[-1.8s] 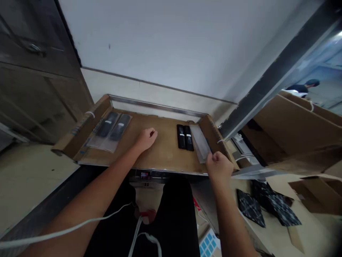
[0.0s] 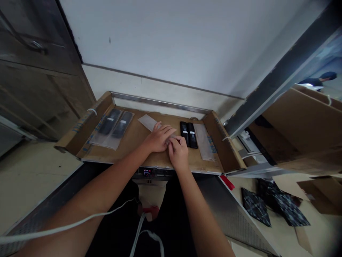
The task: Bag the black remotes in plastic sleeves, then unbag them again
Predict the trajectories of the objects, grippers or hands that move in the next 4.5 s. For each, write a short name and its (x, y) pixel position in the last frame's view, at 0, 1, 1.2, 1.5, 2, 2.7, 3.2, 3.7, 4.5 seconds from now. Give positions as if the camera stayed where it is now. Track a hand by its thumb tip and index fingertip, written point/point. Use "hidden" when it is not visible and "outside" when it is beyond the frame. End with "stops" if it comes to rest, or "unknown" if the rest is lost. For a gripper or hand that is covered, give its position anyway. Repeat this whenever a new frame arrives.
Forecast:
translucent plastic sleeve: (155, 128) (150, 125) (151, 126) (151, 125) (152, 126) (153, 126) (158, 124) (157, 128) (167, 129)
left hand: (169, 142)/(177, 132) (169, 136)/(171, 135) (169, 136)/(171, 135) (168, 137)/(171, 136) (168, 138)/(170, 139) (167, 136)/(171, 134) (168, 136)/(173, 136) (170, 145)/(177, 131) (152, 127)/(157, 119)
right hand: (172, 143)/(167, 139) (168, 142)/(165, 136) (169, 141)/(165, 138) (169, 141)/(166, 139) (169, 141)/(167, 139) (173, 139)/(169, 136) (171, 142)/(166, 135) (177, 139)/(175, 136) (182, 139)/(181, 136)

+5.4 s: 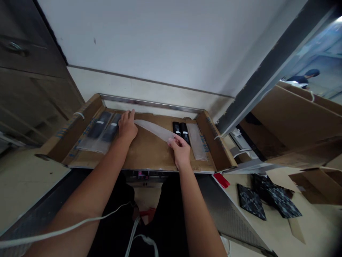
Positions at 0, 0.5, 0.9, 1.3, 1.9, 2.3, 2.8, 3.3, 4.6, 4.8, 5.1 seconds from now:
translucent plastic sleeve: (156, 130) (148, 129) (147, 129) (146, 128) (146, 128) (146, 128) (146, 129) (146, 129) (146, 126) stops
black remote: (177, 131) (177, 131) (176, 133) (175, 130) (172, 131) (175, 130) (181, 160) (177, 152) (168, 148) stops
left hand: (134, 124)/(135, 111) (167, 139)/(171, 129) (166, 136)/(167, 136) (166, 135)/(166, 134) (167, 138)/(165, 135) (167, 137)/(165, 135) (168, 138)/(165, 135) (168, 139)/(166, 135) (163, 138)/(162, 139) (160, 138)/(161, 140) (160, 143)/(162, 143)
right hand: (170, 140)/(173, 134) (167, 141)/(168, 135) (178, 140)/(182, 137) (173, 139)/(180, 136) (168, 139)/(178, 138) (174, 140)/(176, 140) (185, 166)/(183, 166) (177, 158)/(178, 159) (169, 151)/(168, 152) stops

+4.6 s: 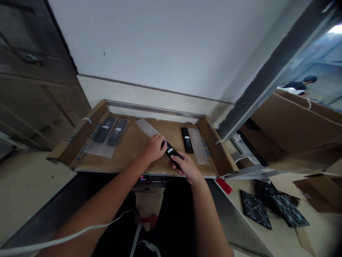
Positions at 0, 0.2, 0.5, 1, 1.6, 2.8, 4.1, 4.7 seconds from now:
translucent plastic sleeve: (150, 131) (149, 131) (151, 131) (158, 130) (156, 130) (160, 136) (166, 145) (167, 142)
black remote: (172, 153) (171, 153) (171, 152) (171, 148) (167, 146) (162, 140) (165, 140) (167, 141)
left hand: (165, 143)/(165, 143) (163, 143)/(164, 145) (163, 147)/(165, 147) (166, 150)/(168, 151) (163, 147)/(165, 148) (166, 152)/(166, 152) (159, 146)/(163, 142) (160, 149)/(165, 144)
right hand: (171, 156)/(171, 156) (170, 156)/(170, 157) (169, 157)/(170, 157) (168, 156)/(170, 155) (165, 155)/(166, 152) (168, 153)/(171, 148) (179, 148)/(175, 153) (171, 154)/(172, 145)

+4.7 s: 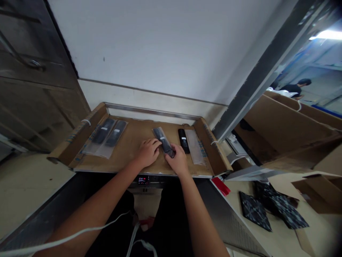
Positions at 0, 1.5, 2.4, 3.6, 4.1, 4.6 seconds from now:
translucent plastic sleeve: (164, 143) (167, 143) (168, 142) (163, 143) (126, 131) (120, 137)
black remote: (164, 141) (166, 140) (168, 140) (162, 137) (126, 130) (122, 133)
left hand: (157, 149)/(163, 145) (159, 139)/(160, 136) (160, 139)/(162, 137) (133, 135)/(135, 135) (122, 137)/(124, 136) (144, 135)/(142, 128)
right hand: (168, 154)/(169, 145) (165, 154)/(165, 151) (166, 154)/(166, 153) (157, 138)/(165, 138) (123, 132)/(130, 133) (178, 145)/(183, 139)

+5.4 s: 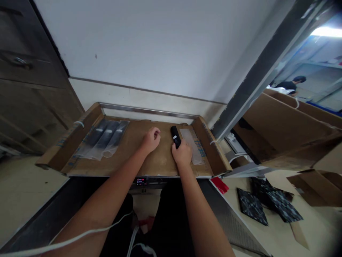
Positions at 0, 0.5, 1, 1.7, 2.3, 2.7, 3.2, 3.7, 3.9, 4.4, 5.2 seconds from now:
black remote: (176, 138) (210, 164) (207, 158) (174, 143) (171, 143) (169, 144) (170, 168) (171, 162) (170, 160) (165, 153) (164, 148)
translucent plastic sleeve: (192, 146) (192, 146) (190, 146) (160, 135) stops
left hand: (157, 135)/(160, 133) (152, 131)/(153, 131) (152, 131)/(153, 130) (163, 149)/(163, 145) (160, 145)/(162, 143) (162, 144)/(162, 144) (161, 141)/(161, 141) (159, 144)/(162, 143) (159, 145)/(161, 144) (159, 146)/(161, 145) (161, 148)/(162, 148)
right hand: (175, 144)/(179, 143) (194, 162)/(196, 165) (195, 163)/(197, 160) (165, 153)/(166, 144) (164, 154)/(163, 145) (162, 151)/(162, 147) (170, 167)/(168, 169) (170, 161)/(168, 162) (169, 159)/(167, 157) (162, 152)/(168, 142) (164, 145)/(169, 146)

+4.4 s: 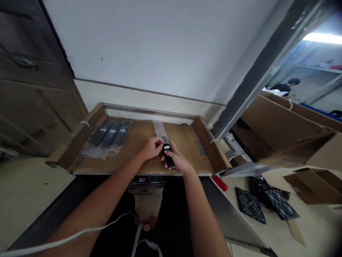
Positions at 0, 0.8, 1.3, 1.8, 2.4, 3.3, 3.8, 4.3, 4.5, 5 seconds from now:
black remote: (168, 152) (166, 147) (164, 144) (161, 137) (158, 137) (156, 140) (155, 139) (160, 140) (163, 143) (161, 146)
translucent plastic sleeve: (161, 133) (161, 134) (157, 132) (159, 133) (159, 138) (156, 144) (155, 142) (159, 144) (162, 146) (161, 149)
left hand: (162, 145)/(164, 145) (164, 148)/(165, 148) (161, 143)/(161, 142) (163, 146)/(162, 145) (166, 154)/(165, 153) (151, 144)/(155, 141) (141, 136)/(143, 133) (144, 130)/(148, 132) (162, 147)/(158, 145) (165, 151)/(161, 146)
right hand: (165, 151)/(170, 141) (167, 144)/(171, 145) (169, 156)/(168, 144) (164, 147)/(167, 142) (166, 149)/(166, 146) (164, 152)/(162, 155) (152, 145)/(162, 141) (154, 146)/(159, 144) (156, 150)/(158, 147) (157, 151)/(158, 147)

